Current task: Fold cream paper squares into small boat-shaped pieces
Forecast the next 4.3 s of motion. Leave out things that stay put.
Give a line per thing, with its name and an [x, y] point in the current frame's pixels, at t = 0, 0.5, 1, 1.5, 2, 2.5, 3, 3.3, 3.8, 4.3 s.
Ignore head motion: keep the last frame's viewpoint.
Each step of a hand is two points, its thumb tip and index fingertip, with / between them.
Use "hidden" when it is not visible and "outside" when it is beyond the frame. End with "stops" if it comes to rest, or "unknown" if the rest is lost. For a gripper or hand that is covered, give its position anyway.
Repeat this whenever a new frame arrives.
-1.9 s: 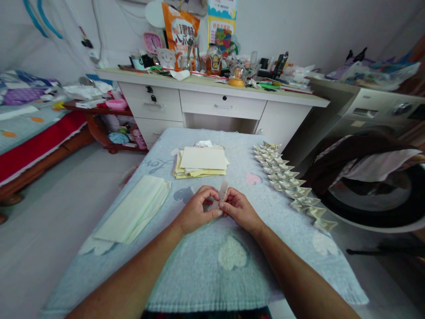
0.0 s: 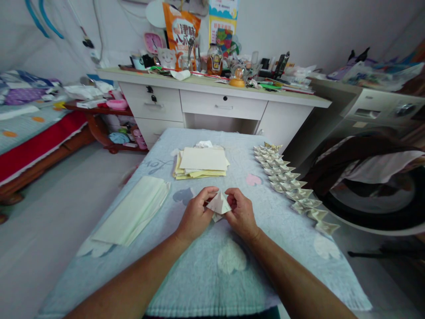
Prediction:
folded cream paper: [219, 205] [225, 206] [225, 213] [227, 217] [220, 210] [220, 209] [219, 211] [222, 200] [221, 199] [218, 198]
left hand: [217, 205]/[220, 191] [221, 210]/[223, 192] [221, 197]/[225, 202] [222, 201]/[226, 203] [216, 196]/[218, 197] [219, 200]/[217, 203] [217, 198]/[218, 200] [222, 204]/[221, 195] [222, 202]/[221, 197] [217, 200]/[214, 194]
right hand: [225, 208]/[224, 196] [226, 203]/[226, 198] [218, 208]/[218, 201] [218, 210]/[222, 204] [227, 200]/[224, 202] [222, 203]/[225, 208] [221, 205]/[224, 212] [227, 197]/[228, 203] [225, 200]/[226, 192] [226, 207]/[221, 204]

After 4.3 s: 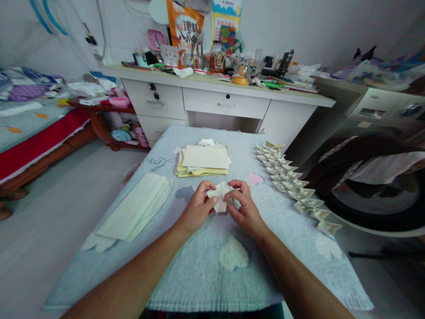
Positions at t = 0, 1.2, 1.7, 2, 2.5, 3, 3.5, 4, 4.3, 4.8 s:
left hand: [220, 198]/[216, 191] [222, 202]/[222, 199] [222, 203]/[222, 200] [221, 202]/[223, 199] [220, 201]/[221, 198] stops
right hand: [228, 205]/[223, 201] [227, 207]/[222, 205] [225, 208]/[220, 207] [226, 205]/[220, 200] [227, 206]/[221, 205] [225, 203]/[228, 186] [223, 207]/[223, 190] [224, 205]/[223, 191] [227, 206]/[221, 201] [229, 206]/[221, 205]

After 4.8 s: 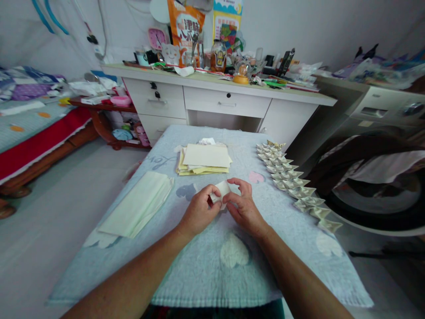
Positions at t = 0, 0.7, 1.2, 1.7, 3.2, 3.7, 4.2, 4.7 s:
folded cream paper: [222, 190] [221, 192] [222, 191] [225, 193] [223, 210] [216, 211] [218, 212] [220, 210]
left hand: [220, 202]/[220, 198] [222, 202]/[219, 196] [224, 202]/[221, 196] [225, 202]/[222, 189] [222, 200]/[222, 192] stops
right hand: [230, 204]/[222, 203] [229, 204]/[222, 204] [227, 205]/[222, 203] [229, 198]/[233, 180] [226, 202]/[230, 199] [219, 210]/[223, 203] [222, 204]/[224, 206] [225, 202]/[227, 205]

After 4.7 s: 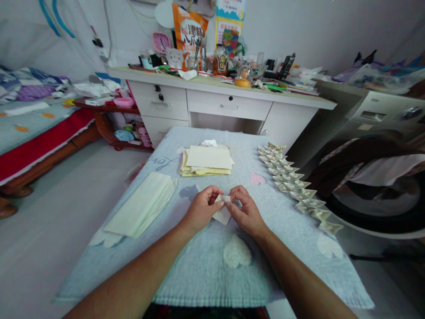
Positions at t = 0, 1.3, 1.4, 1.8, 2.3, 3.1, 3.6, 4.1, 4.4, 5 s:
left hand: [224, 203]/[223, 196] [227, 200]/[225, 198] [226, 199]/[225, 198] [229, 203]/[226, 203] [228, 204]/[226, 207] [225, 203]/[221, 205] [224, 203]/[220, 202] [225, 203]/[221, 205] [225, 202]/[221, 204] [225, 202]/[224, 200]
right hand: [228, 203]/[230, 206] [225, 207]/[229, 208] [225, 207]/[230, 208] [228, 203]/[234, 206] [230, 201]/[232, 205] [235, 198]/[236, 202] [234, 199]/[235, 202] [232, 199]/[228, 204] [228, 201]/[230, 205] [224, 203]/[228, 209]

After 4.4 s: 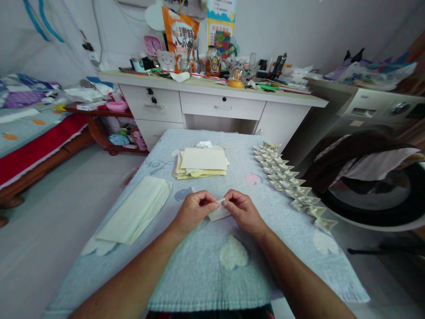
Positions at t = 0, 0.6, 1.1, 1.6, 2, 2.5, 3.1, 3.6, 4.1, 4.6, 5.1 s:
folded cream paper: [219, 211] [217, 214] [212, 208] [216, 212] [214, 208] [226, 206] [218, 208] [216, 211] [219, 203] [220, 204] [217, 198]
left hand: [220, 204]/[216, 206] [220, 204]/[219, 202] [212, 193]/[209, 197] [217, 197]/[215, 201] [212, 193]/[209, 196] [219, 202]/[215, 201] [218, 198]/[214, 202] [217, 195]/[214, 201] [222, 204]/[220, 199] [223, 203]/[223, 203] [220, 198]/[221, 196]
right hand: [223, 203]/[225, 206] [219, 205]/[223, 211] [222, 204]/[226, 209] [220, 203]/[224, 208] [225, 203]/[229, 207] [229, 196]/[232, 201] [226, 202]/[229, 207] [225, 202]/[228, 207] [224, 203]/[228, 207] [227, 199]/[229, 205] [223, 203]/[224, 205]

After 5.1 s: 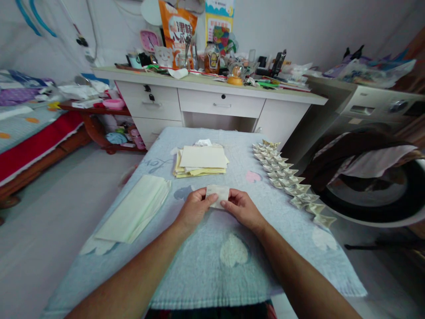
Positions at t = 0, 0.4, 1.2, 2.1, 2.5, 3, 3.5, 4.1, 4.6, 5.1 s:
folded cream paper: [217, 196] [220, 195] [221, 207] stops
left hand: [220, 196]/[221, 194] [220, 199]/[217, 188] [209, 212]/[219, 205] [214, 208]/[215, 210] [213, 207]/[215, 210] [213, 206]/[214, 209] [213, 206]/[213, 209] [212, 204]/[211, 205] stops
right hand: [223, 201]/[224, 204] [227, 198]/[229, 197] [230, 207]/[225, 201] [225, 211]/[225, 210] [229, 211]/[227, 210] [229, 208]/[229, 209] [232, 207]/[231, 208] [231, 202]/[232, 208] [228, 201]/[232, 206] [228, 201]/[231, 206]

